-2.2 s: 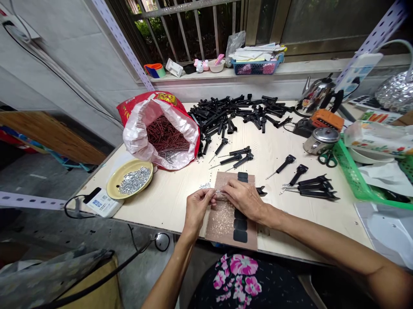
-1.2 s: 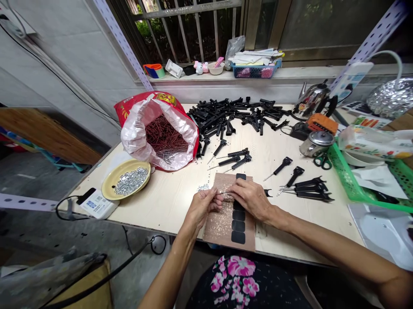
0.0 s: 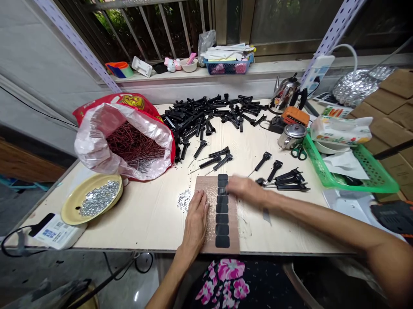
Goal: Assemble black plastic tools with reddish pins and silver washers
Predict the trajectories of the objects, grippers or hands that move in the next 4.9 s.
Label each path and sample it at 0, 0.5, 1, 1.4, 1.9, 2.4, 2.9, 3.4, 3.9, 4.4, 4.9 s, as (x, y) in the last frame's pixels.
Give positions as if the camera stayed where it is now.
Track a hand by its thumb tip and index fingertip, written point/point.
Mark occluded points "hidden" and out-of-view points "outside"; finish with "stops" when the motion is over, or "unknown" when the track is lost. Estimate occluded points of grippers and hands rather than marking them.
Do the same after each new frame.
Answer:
black plastic tool with pin: (248, 185) (245, 206) hidden hidden hidden hidden hidden hidden hidden hidden hidden
black plastic tool with pin: (223, 162) (223, 162) (223, 164) (221, 162) (220, 182) (217, 197) (222, 198) (223, 199) (226, 195) stops
left hand: (208, 206)/(209, 194) (208, 206)/(209, 194) (190, 208)/(193, 196) (173, 206)/(177, 203) (175, 209)/(178, 208) (182, 205)/(185, 203) (187, 201)/(190, 201) (190, 201)/(192, 202) (195, 201)/(197, 204) (196, 199)/(197, 202) (199, 199)/(200, 201)
right hand: (228, 209)/(226, 202) (229, 212)/(230, 216) (216, 170)/(216, 173) (211, 165)/(210, 166) (203, 186)/(197, 183) (194, 201)/(194, 201) (198, 200)/(201, 200) (201, 200)/(204, 203) (205, 200)/(206, 202) (206, 198)/(208, 200) (208, 197)/(210, 199)

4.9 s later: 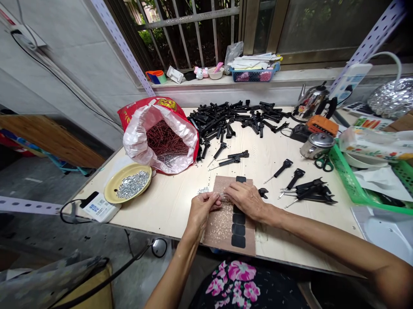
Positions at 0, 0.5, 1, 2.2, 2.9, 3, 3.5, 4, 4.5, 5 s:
black plastic tool with pin: (247, 194) (264, 181) hidden (296, 182) stops
black plastic tool with pin: (229, 161) (229, 161) (229, 161) (227, 163) (233, 188) (230, 190) (235, 190) (238, 189) (241, 189) (245, 190)
left hand: (221, 194)/(220, 196) (222, 192)/(224, 193) (220, 192)/(223, 192) (193, 194)/(195, 191) (194, 193)/(195, 195) (196, 192)/(197, 194) (204, 190)/(205, 191) (209, 186)/(210, 188) (213, 188)/(212, 186) (218, 188)/(217, 187)
right hand: (228, 194)/(229, 196) (250, 182)/(248, 184) unknown

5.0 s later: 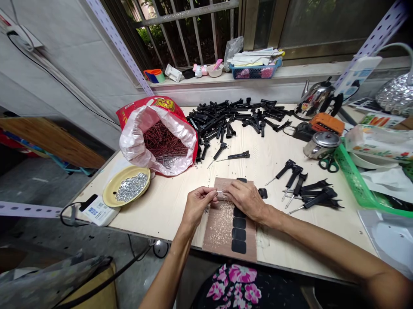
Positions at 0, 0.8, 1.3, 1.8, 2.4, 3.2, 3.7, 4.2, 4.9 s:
black plastic tool with pin: (246, 193) (249, 201) (254, 203) (254, 198) (257, 197) (258, 202) (267, 187) (268, 190) hidden
left hand: (217, 192)/(216, 191) (221, 193)/(219, 192) (226, 195)/(223, 195) (227, 194)/(224, 194) (228, 193)/(225, 193) (232, 196)/(230, 198) (222, 192)/(224, 185) (220, 192)/(222, 184) (217, 192)/(219, 186)
right hand: (226, 193)/(226, 193) (229, 194)/(227, 195) (234, 198)/(232, 199) (234, 195)/(233, 197) (236, 195)/(234, 197) (236, 196)/(239, 204) (250, 191)/(250, 195) (244, 204)/(241, 198) (255, 162)/(254, 162)

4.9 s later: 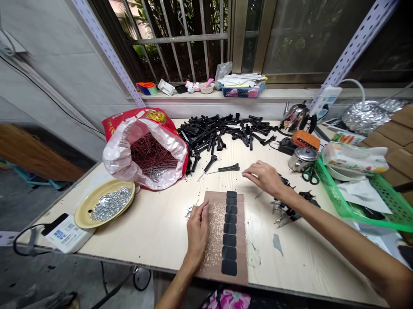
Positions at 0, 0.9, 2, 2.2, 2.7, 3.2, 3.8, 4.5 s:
black plastic tool with pin: (228, 168) (234, 188) (223, 220) (225, 220) (230, 221) (233, 221) (235, 216) (236, 217)
left hand: (207, 209)/(209, 201) (190, 231)/(193, 229) (191, 218)/(191, 216) (193, 216)/(194, 216) (199, 216)/(198, 215) (202, 215)/(201, 216) (205, 214)/(205, 217) (207, 215)/(207, 218)
right hand: (245, 176)/(244, 176) (227, 188)/(220, 183) (202, 222)/(198, 220) (204, 220)/(200, 217) (210, 217)/(209, 218) (213, 218)/(214, 219) (216, 216)/(217, 217) (215, 216)/(217, 216)

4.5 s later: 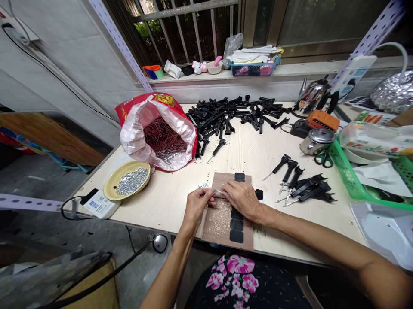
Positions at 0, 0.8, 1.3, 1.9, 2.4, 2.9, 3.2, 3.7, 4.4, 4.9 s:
black plastic tool with pin: (242, 193) (244, 188) (243, 192) (245, 190) (244, 191) (246, 191) (256, 189) (264, 198) (265, 204) hidden
right hand: (223, 192)/(225, 193) (225, 190)/(227, 193) (224, 189)/(226, 191) (227, 189)/(228, 192) (225, 191)/(226, 190) (228, 190)/(229, 192) (238, 185)/(237, 186) (247, 198)/(247, 203) (248, 204)/(248, 208) (227, 157)/(226, 158)

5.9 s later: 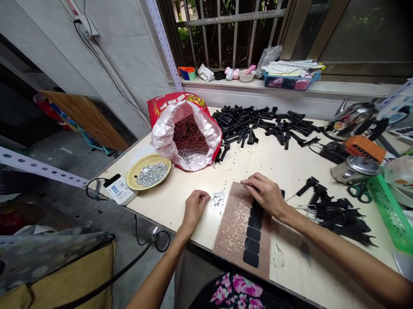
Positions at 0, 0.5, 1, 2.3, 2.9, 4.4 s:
black plastic tool with pin: (263, 189) (251, 201) (256, 202) (266, 207) (271, 212) (289, 208)
left hand: (210, 195)/(210, 197) (221, 195)/(220, 195) (227, 195)/(225, 196) (240, 196)/(238, 199) (244, 199)/(242, 201) (247, 203)/(251, 198)
right hand: (247, 186)/(240, 183) (235, 201)/(225, 194) (238, 201)/(229, 196) (249, 203)/(244, 202) (253, 205)/(250, 205) (274, 204)/(273, 208)

